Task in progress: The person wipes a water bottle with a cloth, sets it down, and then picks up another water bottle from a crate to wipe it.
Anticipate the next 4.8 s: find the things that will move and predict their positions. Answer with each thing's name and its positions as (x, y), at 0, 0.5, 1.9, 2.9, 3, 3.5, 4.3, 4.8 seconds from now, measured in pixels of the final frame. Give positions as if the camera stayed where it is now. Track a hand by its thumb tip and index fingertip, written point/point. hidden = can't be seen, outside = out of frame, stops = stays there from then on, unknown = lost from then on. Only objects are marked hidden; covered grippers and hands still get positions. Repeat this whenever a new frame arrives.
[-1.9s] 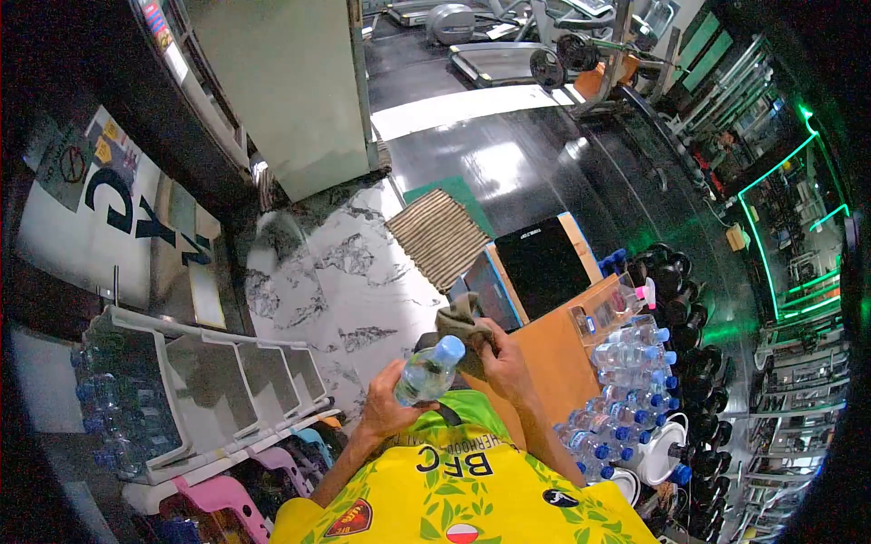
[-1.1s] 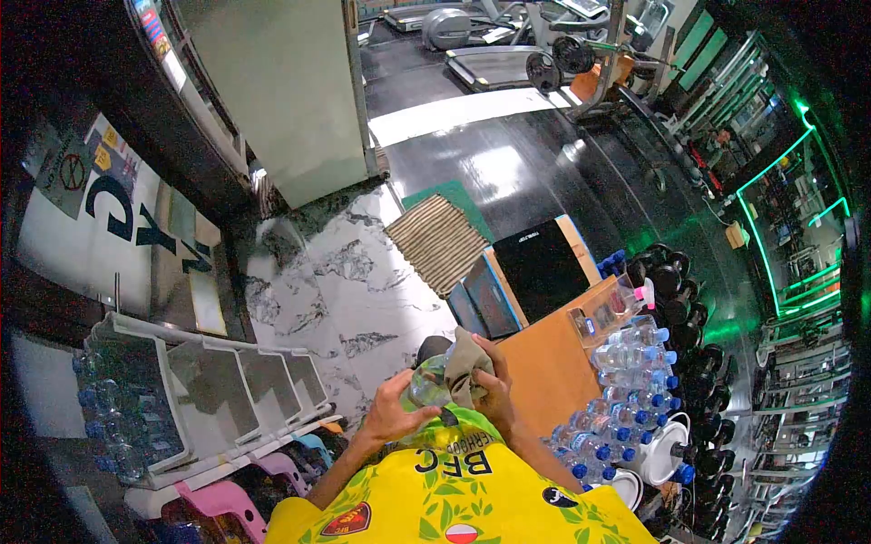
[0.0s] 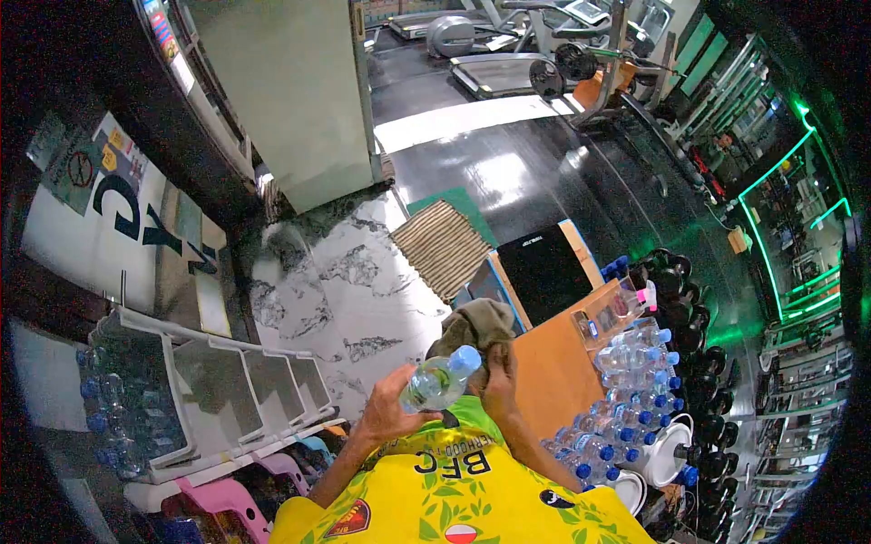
olive-gray cloth: (476, 332) (471, 347) (464, 343) (466, 336) (457, 345) (457, 335) (440, 340) (456, 324)
left hand: (443, 416)/(428, 373) (434, 402)/(415, 362) (433, 402)/(410, 360) (436, 357)/(454, 347) (437, 358)/(449, 346) (423, 349)/(451, 352) (405, 343)/(443, 338) (418, 351)/(444, 345)
right hand: (489, 346)/(479, 329) (478, 355)/(466, 345) (477, 349)/(460, 348) (468, 362)/(473, 333) (469, 372)/(461, 353) (462, 366)/(461, 329) (465, 373)/(443, 350) (468, 356)/(465, 319)

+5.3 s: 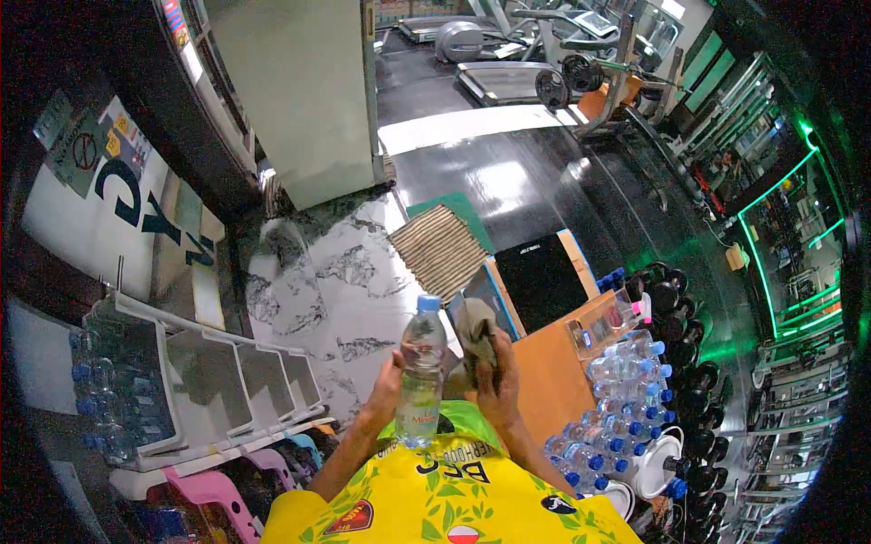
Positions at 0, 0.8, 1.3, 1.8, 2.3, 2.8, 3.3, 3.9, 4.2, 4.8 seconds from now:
clear water bottle with blue cap: (422, 373) (426, 387) (429, 383) (416, 373) (412, 370) (431, 389) (426, 381) (429, 390) (415, 373) (411, 371)
olive-gray cloth: (475, 335) (433, 333) (443, 328) (466, 367) (425, 368) (439, 328) (424, 338) (425, 331) (429, 359) (424, 361)
left hand: (390, 347)/(429, 348) (405, 353)/(430, 347) (422, 359)/(434, 347) (391, 341)/(424, 341) (384, 340)/(424, 341) (411, 348)/(430, 335) (403, 347)/(418, 331) (392, 352)/(419, 340) (378, 343)/(419, 335) (380, 338)/(420, 336)
right hand: (467, 366)/(481, 331) (455, 368)/(435, 342) (462, 353)/(457, 324) (463, 377)/(460, 354) (443, 394)/(425, 374) (462, 320)/(478, 297) (439, 367)/(435, 332) (432, 365)/(434, 328) (450, 390)/(436, 361) (450, 385)/(437, 355)

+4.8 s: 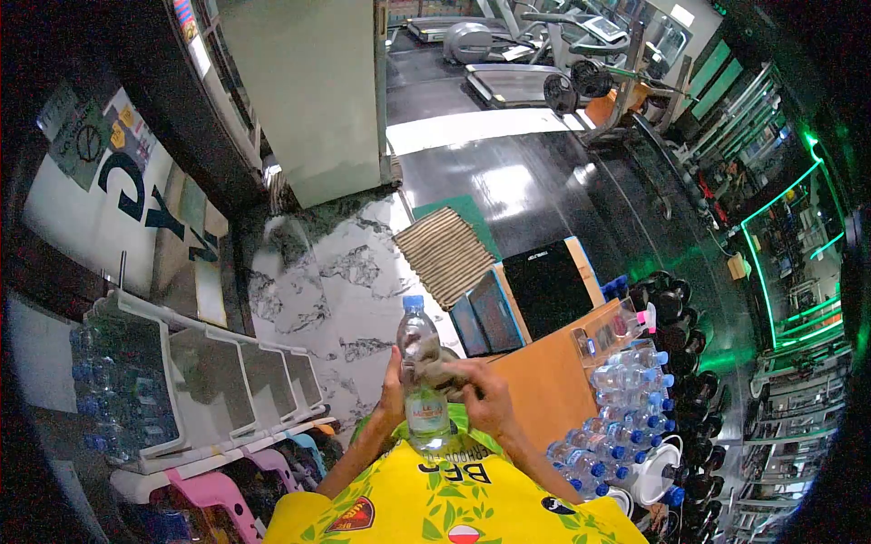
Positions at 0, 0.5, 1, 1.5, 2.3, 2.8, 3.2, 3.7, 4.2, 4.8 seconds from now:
clear water bottle with blue cap: (422, 378) (432, 378) (438, 391) (422, 379) (438, 389) (403, 361) (415, 349) (397, 349) (416, 356) (423, 354)
olive-gray cloth: (435, 369) (442, 336) (451, 326) (451, 357) (449, 322) (462, 355) (465, 331) (498, 342) (442, 351) (431, 363)
left hand: (391, 345)/(431, 343) (410, 348)/(429, 331) (412, 350)/(443, 345) (415, 360)/(428, 344) (410, 350)/(441, 347) (358, 343)/(398, 330) (419, 378)/(386, 337) (372, 370)/(401, 351) (387, 368)/(414, 344) (392, 363)/(418, 341)
right hand: (461, 393)/(449, 364) (450, 374)/(451, 341) (445, 353)/(465, 319) (470, 381)/(464, 359) (457, 356)/(458, 322) (473, 355)/(468, 343) (483, 343)/(450, 333) (531, 330)/(497, 321) (430, 406)/(448, 340) (440, 391)/(429, 369)

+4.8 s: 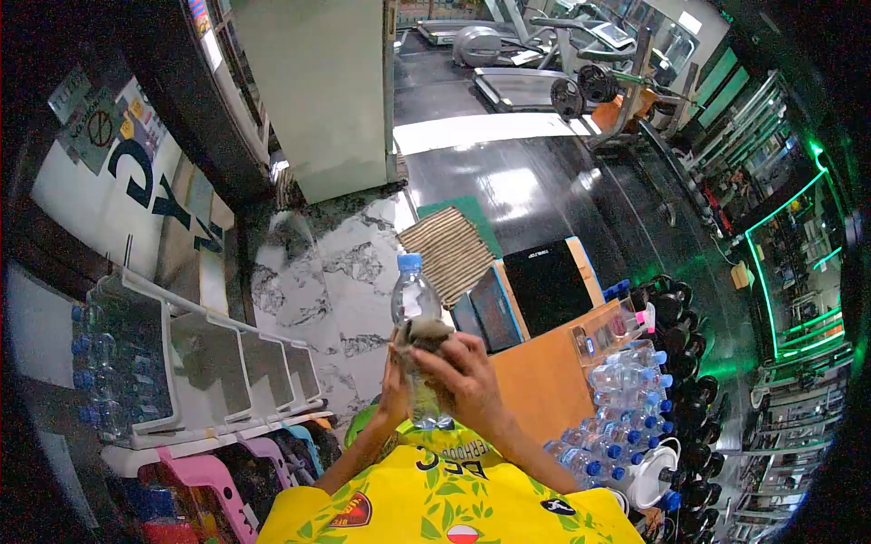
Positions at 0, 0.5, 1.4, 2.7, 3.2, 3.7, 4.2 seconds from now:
olive-gray cloth: (425, 344) (453, 330) (420, 393) (442, 381) (435, 395) (418, 394) (427, 346)
left hand: (388, 346)/(415, 328) (382, 335)/(434, 326) (377, 337)/(437, 345) (386, 349)/(427, 347) (375, 347)/(418, 344) (380, 341)/(424, 340) (389, 340)/(430, 334)
right hand: (433, 374)/(423, 349) (446, 370)/(442, 339) (435, 427)/(415, 417) (459, 422)/(452, 399) (454, 429)/(436, 413) (436, 417)/(417, 403) (434, 383)/(418, 356)

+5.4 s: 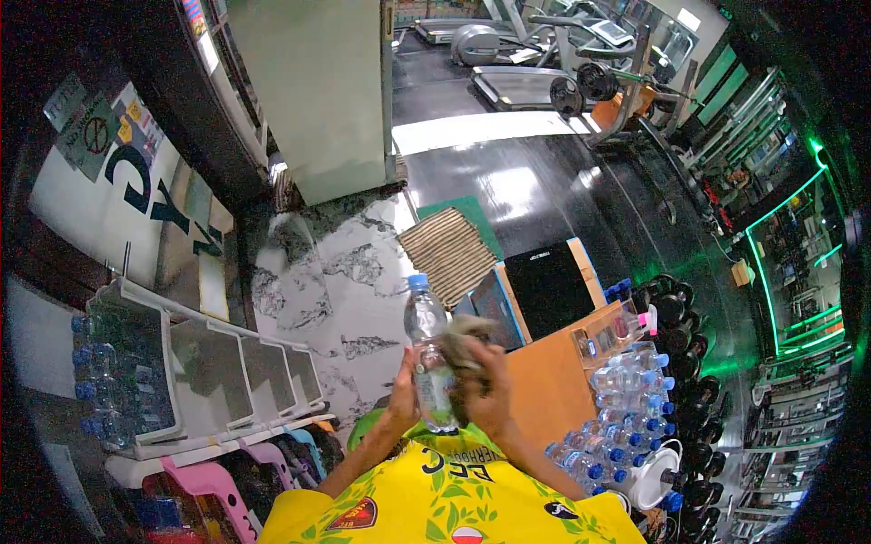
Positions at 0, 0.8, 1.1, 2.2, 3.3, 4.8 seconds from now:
clear water bottle with blue cap: (430, 356) (420, 347) (406, 348) (402, 350) (405, 341) (406, 368)
olive-gray cloth: (465, 354) (432, 354) (440, 400) (431, 395) (419, 361) (465, 392)
left hand: (404, 347)/(438, 342) (385, 346)/(429, 339) (381, 345)/(423, 342) (380, 348)/(419, 354) (383, 343)/(424, 341) (434, 377)/(407, 336)
right hand: (459, 380)/(466, 345) (435, 402)/(424, 359) (462, 432)/(445, 408) (450, 428)/(421, 404) (435, 402)/(408, 382) (476, 385)/(459, 384)

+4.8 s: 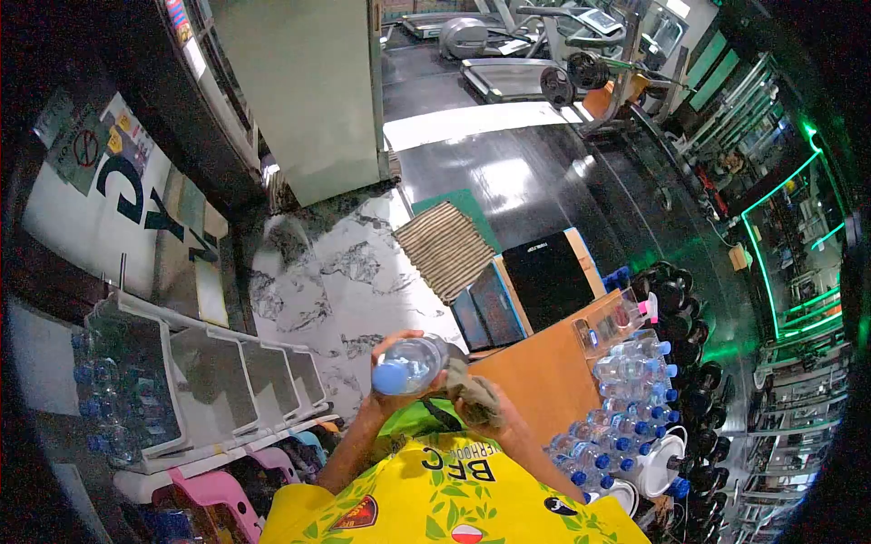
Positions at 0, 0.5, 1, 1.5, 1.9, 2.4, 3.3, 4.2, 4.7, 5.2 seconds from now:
clear water bottle with blue cap: (410, 367) (382, 333) (395, 342) (400, 343) (370, 332) (382, 337) (382, 347) (383, 352) (384, 339) (435, 375)
olive-gray cloth: (470, 388) (451, 351) (453, 402) (453, 397) (466, 375) (445, 381) (446, 388) (457, 381) (456, 384) (448, 328)
left hand: (437, 374)/(408, 334) (416, 353)/(388, 326) (415, 346)/(395, 337) (430, 353)/(396, 330) (406, 335)/(353, 313) (418, 343)/(376, 314) (422, 356)/(383, 330) (425, 358)/(392, 332) (423, 355)/(385, 326) (457, 397)/(435, 351)
right hand: (480, 380)/(463, 381) (457, 391)/(450, 365) (457, 358)/(442, 356) (463, 366)/(451, 351) (483, 365)/(470, 348) (456, 359)/(444, 349) (454, 372)/(443, 360) (467, 366)/(454, 355) (463, 373)/(453, 363) (453, 365)/(441, 338)

